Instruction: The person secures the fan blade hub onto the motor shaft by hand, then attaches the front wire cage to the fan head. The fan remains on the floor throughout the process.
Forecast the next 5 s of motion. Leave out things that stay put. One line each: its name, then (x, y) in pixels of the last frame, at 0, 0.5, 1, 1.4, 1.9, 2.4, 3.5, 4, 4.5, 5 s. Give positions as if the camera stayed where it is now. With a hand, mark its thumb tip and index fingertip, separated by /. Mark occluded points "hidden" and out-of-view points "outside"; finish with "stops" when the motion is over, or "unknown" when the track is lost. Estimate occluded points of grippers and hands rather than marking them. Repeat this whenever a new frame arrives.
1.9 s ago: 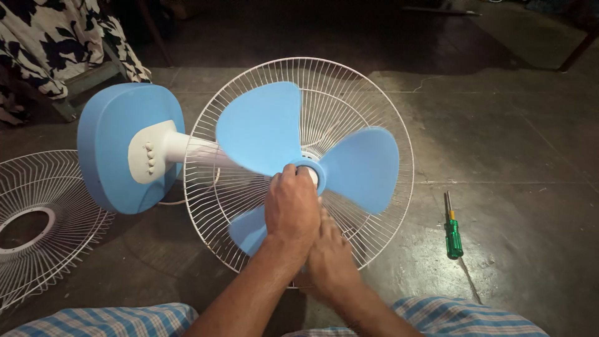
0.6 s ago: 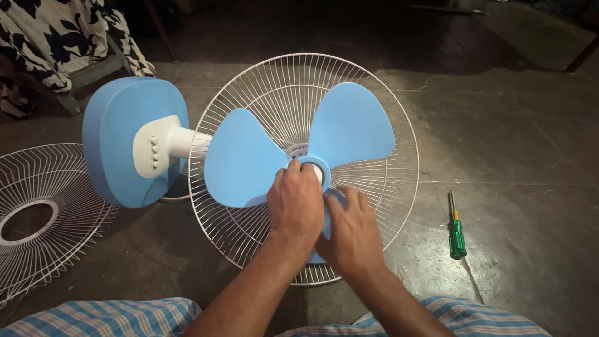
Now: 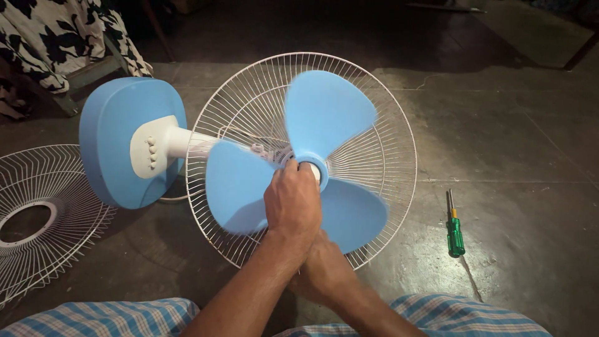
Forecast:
right hand: (282, 268)/(284, 235) (323, 227)/(349, 171) (285, 269)/(288, 242) (320, 227)/(347, 172) (303, 254)/(307, 213) (316, 234)/(349, 180) (311, 250)/(336, 179) (256, 290)/(271, 241) (326, 230)/(344, 159) (265, 292)/(281, 237)

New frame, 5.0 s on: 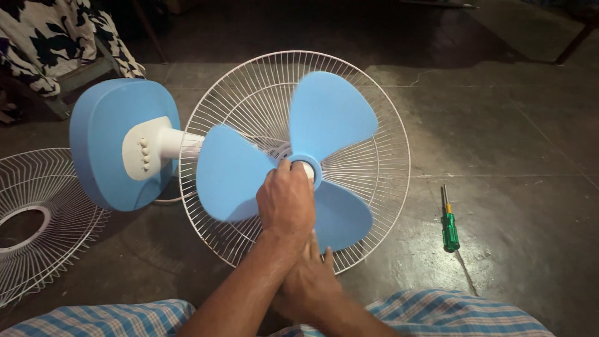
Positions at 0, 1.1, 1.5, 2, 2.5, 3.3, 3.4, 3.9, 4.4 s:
right hand: (260, 292)/(275, 236) (276, 265)/(292, 214) (293, 259)/(299, 235) (302, 240)/(324, 166) (272, 266)/(281, 222) (315, 235)/(345, 172) (303, 252)/(339, 189) (297, 263)/(306, 226) (312, 243)/(327, 168)

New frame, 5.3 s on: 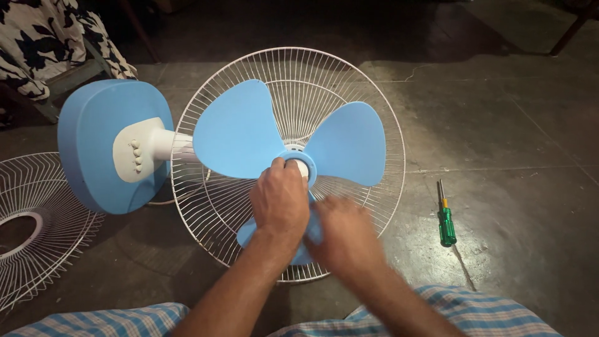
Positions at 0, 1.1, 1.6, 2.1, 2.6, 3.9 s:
right hand: (307, 241)/(315, 214) (258, 287)/(271, 235) (324, 225)/(324, 152) (270, 279)/(275, 220) (322, 213)/(348, 159) (303, 231)/(318, 189)

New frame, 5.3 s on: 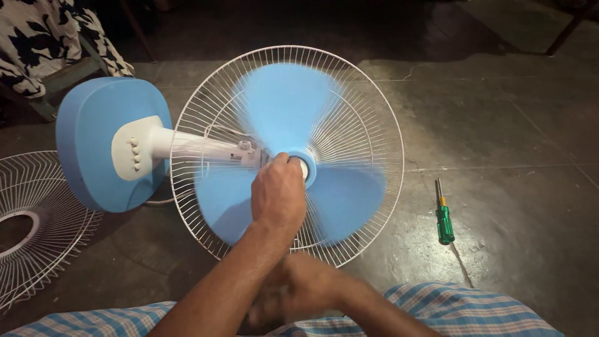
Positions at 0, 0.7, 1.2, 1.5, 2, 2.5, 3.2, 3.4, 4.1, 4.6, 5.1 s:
right hand: (266, 320)/(255, 295) (320, 210)/(325, 159) (272, 257)/(276, 236) (303, 219)/(310, 192) (294, 234)/(331, 187) (319, 206)/(335, 167) (289, 246)/(294, 208) (321, 217)/(352, 160) (298, 233)/(309, 205) (301, 250)/(332, 187) (303, 223)/(315, 190)

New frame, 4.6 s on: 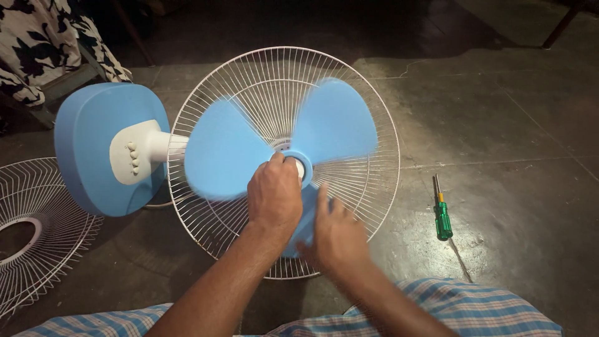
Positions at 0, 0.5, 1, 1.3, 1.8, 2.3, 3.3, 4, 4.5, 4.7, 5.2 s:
right hand: (297, 253)/(325, 188) (297, 226)/(308, 192) (269, 292)/(275, 218) (288, 237)/(294, 210) (308, 239)/(337, 178) (286, 244)/(296, 219) (280, 264)/(300, 231) (301, 264)/(322, 194) (278, 269)/(302, 224) (315, 214)/(338, 148) (260, 287)/(269, 230)

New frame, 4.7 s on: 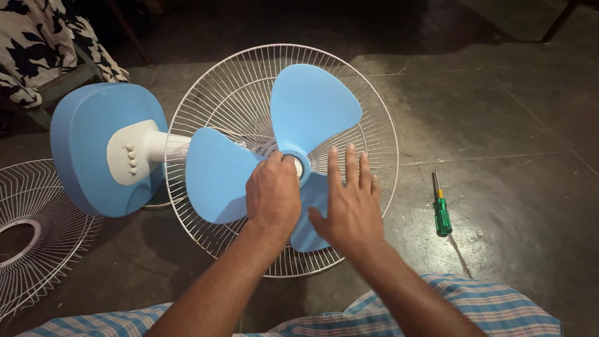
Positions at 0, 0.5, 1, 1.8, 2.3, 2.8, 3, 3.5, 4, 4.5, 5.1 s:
blue three-blade fan propeller: (291, 166) (290, 167) (292, 168) (312, 170) (313, 167) (316, 169) stops
white blade locking cap: (292, 168) (291, 168) (297, 169) (306, 171) (308, 168) (312, 170) (313, 171) (309, 173) (306, 174) (311, 172) (313, 173)
left hand: (289, 173)/(288, 172) (291, 176)/(288, 172) (285, 181)/(287, 161) (284, 220)/(278, 210) (295, 223)/(287, 213) (298, 224)/(290, 214) (298, 225)/(290, 215) (297, 222)/(291, 214) (296, 224)/(292, 213) (299, 224)/(293, 217) (302, 227)/(295, 218)
right hand: (313, 213)/(335, 147) (259, 287)/(267, 230) (302, 198)/(288, 158) (304, 174)/(310, 167) (295, 171)/(315, 165) (313, 163)/(322, 181) (319, 158)/(319, 180) (302, 172)/(319, 169) (309, 195)/(300, 177) (318, 183)/(309, 174) (310, 180)/(315, 171)

